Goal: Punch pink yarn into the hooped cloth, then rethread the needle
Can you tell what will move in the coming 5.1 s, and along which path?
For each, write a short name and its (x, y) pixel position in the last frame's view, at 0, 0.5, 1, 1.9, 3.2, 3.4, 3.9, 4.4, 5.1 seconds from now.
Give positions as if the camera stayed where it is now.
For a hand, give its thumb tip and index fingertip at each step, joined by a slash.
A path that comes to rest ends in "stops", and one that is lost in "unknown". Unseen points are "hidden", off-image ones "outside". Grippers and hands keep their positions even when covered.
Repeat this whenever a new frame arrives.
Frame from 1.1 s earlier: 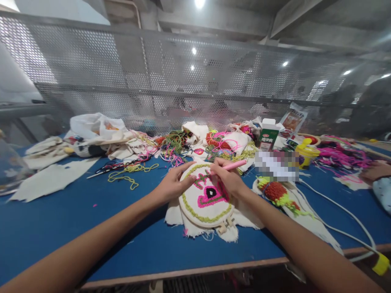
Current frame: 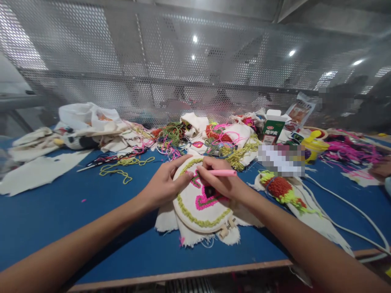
embroidery hoop with white cloth: (203, 194) (205, 193) (204, 193) (201, 194) (204, 193) (204, 193) (204, 192) (205, 192) (210, 212)
pink punch needle: (219, 173) (244, 162) (245, 163) (223, 178) (249, 165) (252, 165) (254, 168) (251, 165) (218, 171)
left hand: (197, 172)/(199, 157) (197, 173)/(198, 155) (196, 173)/(196, 154) (196, 173)/(195, 154) (194, 176)/(194, 153) (194, 173)/(193, 153) (194, 174)/(194, 152) (194, 174)/(194, 153) (168, 158)/(170, 149)
right hand: (201, 167)/(209, 176) (219, 159)/(230, 168) (220, 157)/(230, 169) (201, 171)/(209, 178) (220, 159)/(233, 169) (221, 160)/(234, 169) (223, 159)/(236, 171) (220, 159)/(230, 170) (222, 164)/(208, 161)

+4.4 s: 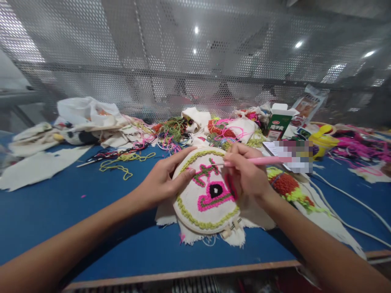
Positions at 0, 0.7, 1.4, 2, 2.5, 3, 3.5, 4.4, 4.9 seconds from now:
embroidery hoop with white cloth: (208, 190) (213, 210) stops
pink punch needle: (258, 161) (221, 167) (232, 166) stops
long pink yarn strand: hidden hidden hidden hidden hidden (144, 152) (135, 136) (100, 71) (143, 158)
short pink yarn strand: hidden (173, 151) (174, 146) (162, 108) (183, 154) (204, 94) hidden hidden hidden
left hand: (196, 170)/(196, 149) (169, 154)/(171, 145) (185, 123)/(185, 119) (165, 64)/(172, 63) (137, 100)/(139, 99) (197, 105)/(207, 100) (171, 137)/(171, 135) (114, 19)/(120, 33) (153, 134)/(152, 133)
right hand: (224, 155)/(235, 167) (225, 161)/(211, 157) (212, 140)/(208, 129) (195, 103)/(191, 104) (188, 155)/(182, 152) (201, 82)/(201, 85) (195, 145)/(188, 143) (209, 122)/(208, 120) (214, 126)/(212, 125)

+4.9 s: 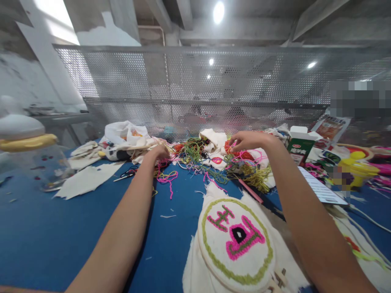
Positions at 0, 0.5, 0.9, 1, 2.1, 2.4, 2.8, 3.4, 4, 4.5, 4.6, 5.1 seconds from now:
long pink yarn strand: (167, 178) (167, 178) (167, 178) (167, 178) (167, 179) (167, 171) (175, 167) (186, 167) (191, 175) (179, 166) (170, 173) (169, 182)
left hand: (175, 154)/(173, 153) (166, 123)/(161, 125) (169, 127)/(168, 127) (169, 134)/(169, 133) (177, 155)/(175, 153) (177, 133)/(175, 134) (199, 109)/(197, 116) (216, 120)/(212, 127) (217, 119)/(212, 126) (197, 122)/(195, 124) (183, 123)/(182, 125) (180, 132)/(182, 126)
right hand: (232, 151)/(230, 148) (235, 148)/(235, 146) (235, 149)/(235, 147) (235, 149)/(234, 147) (234, 150)/(234, 147) (233, 148)/(232, 145) (209, 127)/(205, 113) (209, 111)/(210, 116) (209, 113)/(210, 110) (225, 106)/(232, 113) (236, 98)/(242, 107) (221, 119)/(223, 123)

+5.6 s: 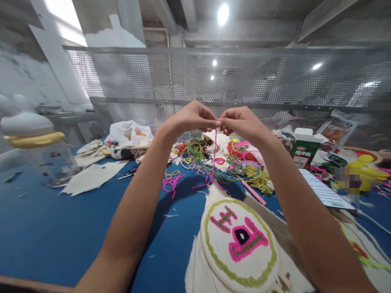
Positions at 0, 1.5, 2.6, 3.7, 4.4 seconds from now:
long pink yarn strand: (172, 182) (173, 173) (174, 174) (178, 176) (193, 190)
thin wire needle threader: hidden hidden (286, 136) (253, 132) (229, 154)
left hand: (220, 125)/(220, 127) (177, 99)/(178, 104) (179, 107)/(179, 102) (212, 131)/(226, 126) (231, 164)/(230, 145)
right hand: (217, 122)/(219, 127) (220, 176)/(220, 175) (293, 130)/(287, 133) (251, 129)/(255, 132) (230, 150)/(232, 152)

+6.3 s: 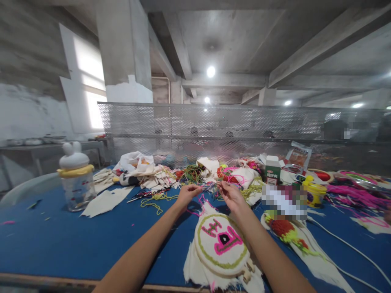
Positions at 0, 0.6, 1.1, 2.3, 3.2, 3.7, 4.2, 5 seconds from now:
long pink yarn strand: (200, 201) (200, 204) (203, 201) (203, 206) (203, 204) (183, 206) (183, 205) (202, 204)
left hand: (202, 187)/(202, 185) (202, 189)/(203, 185) (203, 188)/(203, 183) (204, 192)/(204, 188) (198, 184)/(198, 182) (182, 177)/(181, 176) (183, 177)/(182, 175) (207, 184)/(205, 187)

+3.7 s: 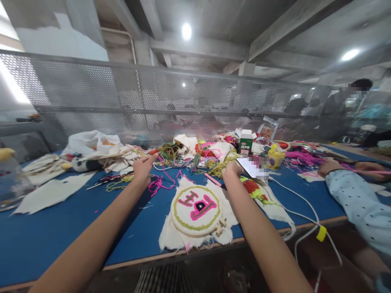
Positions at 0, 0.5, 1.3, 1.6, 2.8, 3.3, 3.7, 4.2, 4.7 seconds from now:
pink punch needle: (213, 180) (213, 180) (213, 180) (213, 180) (213, 180) (212, 179) (189, 159) (182, 164) (183, 163)
long pink yarn strand: (160, 181) (160, 181) (177, 177) (177, 174) (170, 177) (164, 179) (197, 171) (188, 172) (187, 171)
thin wire needle threader: hidden hidden (183, 156) (184, 158) (180, 158) (204, 149) (202, 149) (192, 157) (188, 161)
left hand: (155, 153)/(155, 152) (156, 153)/(156, 151) (182, 156)/(180, 160) (181, 158)/(181, 160) (172, 152)/(174, 154) (211, 169)/(212, 166) (195, 163)/(196, 156) (184, 165)/(187, 161) (185, 167)/(186, 165)
right hand: (229, 154)/(230, 154) (236, 158)/(240, 159) (186, 162)/(178, 156) (186, 161)/(181, 158) (186, 162)/(182, 158) (211, 152)/(203, 148) (212, 153)/(204, 149) (202, 162)/(194, 160) (194, 166)/(187, 165)

